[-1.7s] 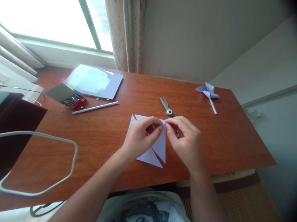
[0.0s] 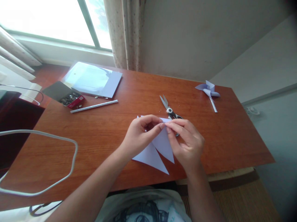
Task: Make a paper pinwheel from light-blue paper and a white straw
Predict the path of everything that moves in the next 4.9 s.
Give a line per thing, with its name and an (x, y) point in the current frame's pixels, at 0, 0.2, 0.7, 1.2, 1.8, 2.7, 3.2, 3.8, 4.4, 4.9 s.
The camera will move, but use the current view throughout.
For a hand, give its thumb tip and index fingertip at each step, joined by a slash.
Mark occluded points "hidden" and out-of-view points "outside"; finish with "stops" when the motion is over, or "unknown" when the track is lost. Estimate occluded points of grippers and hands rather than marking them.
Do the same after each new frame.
light-blue paper square with diagonal slits: (153, 144) (153, 144) (154, 144) (154, 142) (154, 143) (151, 133) (150, 134) (151, 135) (149, 135) (148, 134)
left hand: (166, 126)/(165, 127) (164, 126)/(163, 128) (165, 127)/(163, 131) (165, 125)/(163, 128) (164, 126)/(163, 128) (162, 126)/(162, 130) (161, 126)/(161, 130) (162, 127)/(164, 128) (160, 124)/(162, 125) (160, 124)/(161, 124)
right hand: (170, 128)/(164, 126) (172, 128)/(167, 126) (166, 126)/(165, 127) (167, 126)/(166, 128) (166, 126)/(165, 129) (167, 126)/(163, 129) (167, 128)/(162, 128) (170, 126)/(165, 127) (166, 127)/(161, 123) (166, 130)/(161, 121)

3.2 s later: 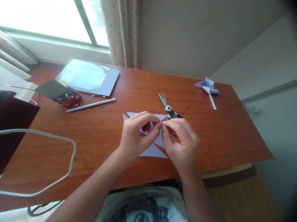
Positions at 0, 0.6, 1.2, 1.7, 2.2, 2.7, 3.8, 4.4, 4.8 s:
right hand: (165, 127)/(160, 127) (168, 124)/(164, 126) (164, 125)/(159, 121) (165, 128)/(159, 119) (164, 125)/(161, 125) (165, 125)/(162, 122) (165, 127)/(158, 122) (166, 126)/(163, 125) (166, 124)/(162, 122)

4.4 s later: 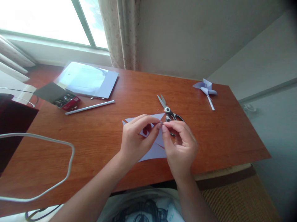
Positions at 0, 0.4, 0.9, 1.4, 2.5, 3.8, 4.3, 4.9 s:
right hand: (165, 128)/(162, 126) (165, 126)/(161, 124) (164, 124)/(160, 125) (162, 127)/(159, 124) (165, 128)/(157, 122) (165, 128)/(158, 124) stops

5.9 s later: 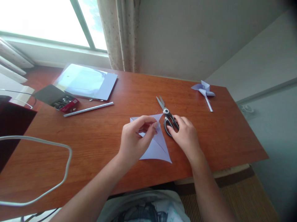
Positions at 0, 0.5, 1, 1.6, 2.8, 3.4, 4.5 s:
black-and-white scissors: (167, 113) (187, 116) (172, 132) (175, 134) (175, 133) (176, 119) (179, 111)
light-blue paper square with diagonal slits: (152, 139) (154, 138) (156, 139) (159, 137) (158, 136) (153, 139) (146, 131)
left hand: (157, 125)/(157, 127) (158, 126)/(158, 127) (159, 128)/(162, 133) (160, 131)/(164, 135) (160, 130)/(163, 134) (155, 126)/(157, 127) (153, 125)/(156, 122)
right hand: (170, 126)/(172, 118) (193, 134)/(186, 120) (175, 145)/(175, 126) (179, 145)/(179, 124) (180, 143)/(180, 125) (168, 135)/(173, 123) (176, 125)/(180, 116)

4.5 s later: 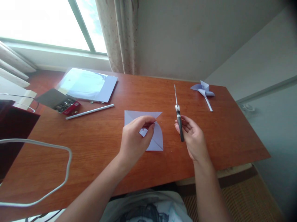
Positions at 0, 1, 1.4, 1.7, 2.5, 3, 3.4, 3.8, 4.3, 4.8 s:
black-and-white scissors: (178, 111) (170, 115) stops
light-blue paper square with diagonal slits: (146, 132) (152, 140) (152, 143) (152, 145) (152, 144) (159, 141) (162, 133) stops
left hand: (152, 125)/(156, 123) (152, 125)/(155, 125) (158, 128)/(159, 128) (161, 129)/(159, 128) (150, 118)/(149, 123) (145, 112)/(144, 112) (151, 117)/(151, 117) (151, 117)/(152, 119) (150, 116)/(151, 118) (150, 117)/(149, 121)
right hand: (176, 125)/(180, 117) (173, 129)/(171, 125) (162, 126)/(161, 129) (163, 126)/(162, 130) (164, 127)/(164, 132) (181, 123)/(179, 124) (188, 120)/(184, 121) (188, 121)/(185, 122) (186, 121)/(183, 122) (186, 122)/(182, 122)

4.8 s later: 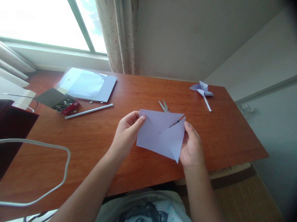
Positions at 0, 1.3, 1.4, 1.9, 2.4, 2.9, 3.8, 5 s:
light-blue paper square with diagonal slits: (160, 133) (158, 133) (158, 133) (158, 133) (157, 133) (157, 133) (156, 132) (149, 145)
left hand: (149, 116)/(148, 120) (149, 116)/(148, 120) (150, 117)/(147, 121) (149, 117)/(148, 120) (149, 117)/(147, 120) (149, 117)/(147, 120) (149, 117)/(147, 120) (153, 127)/(148, 134)
right hand: (185, 122)/(181, 121) (184, 125)/(180, 124) (184, 125)/(180, 124) (184, 125)/(179, 124) (183, 125)/(179, 124) (182, 125)/(179, 124) (181, 124)/(180, 124) (165, 121)/(161, 119)

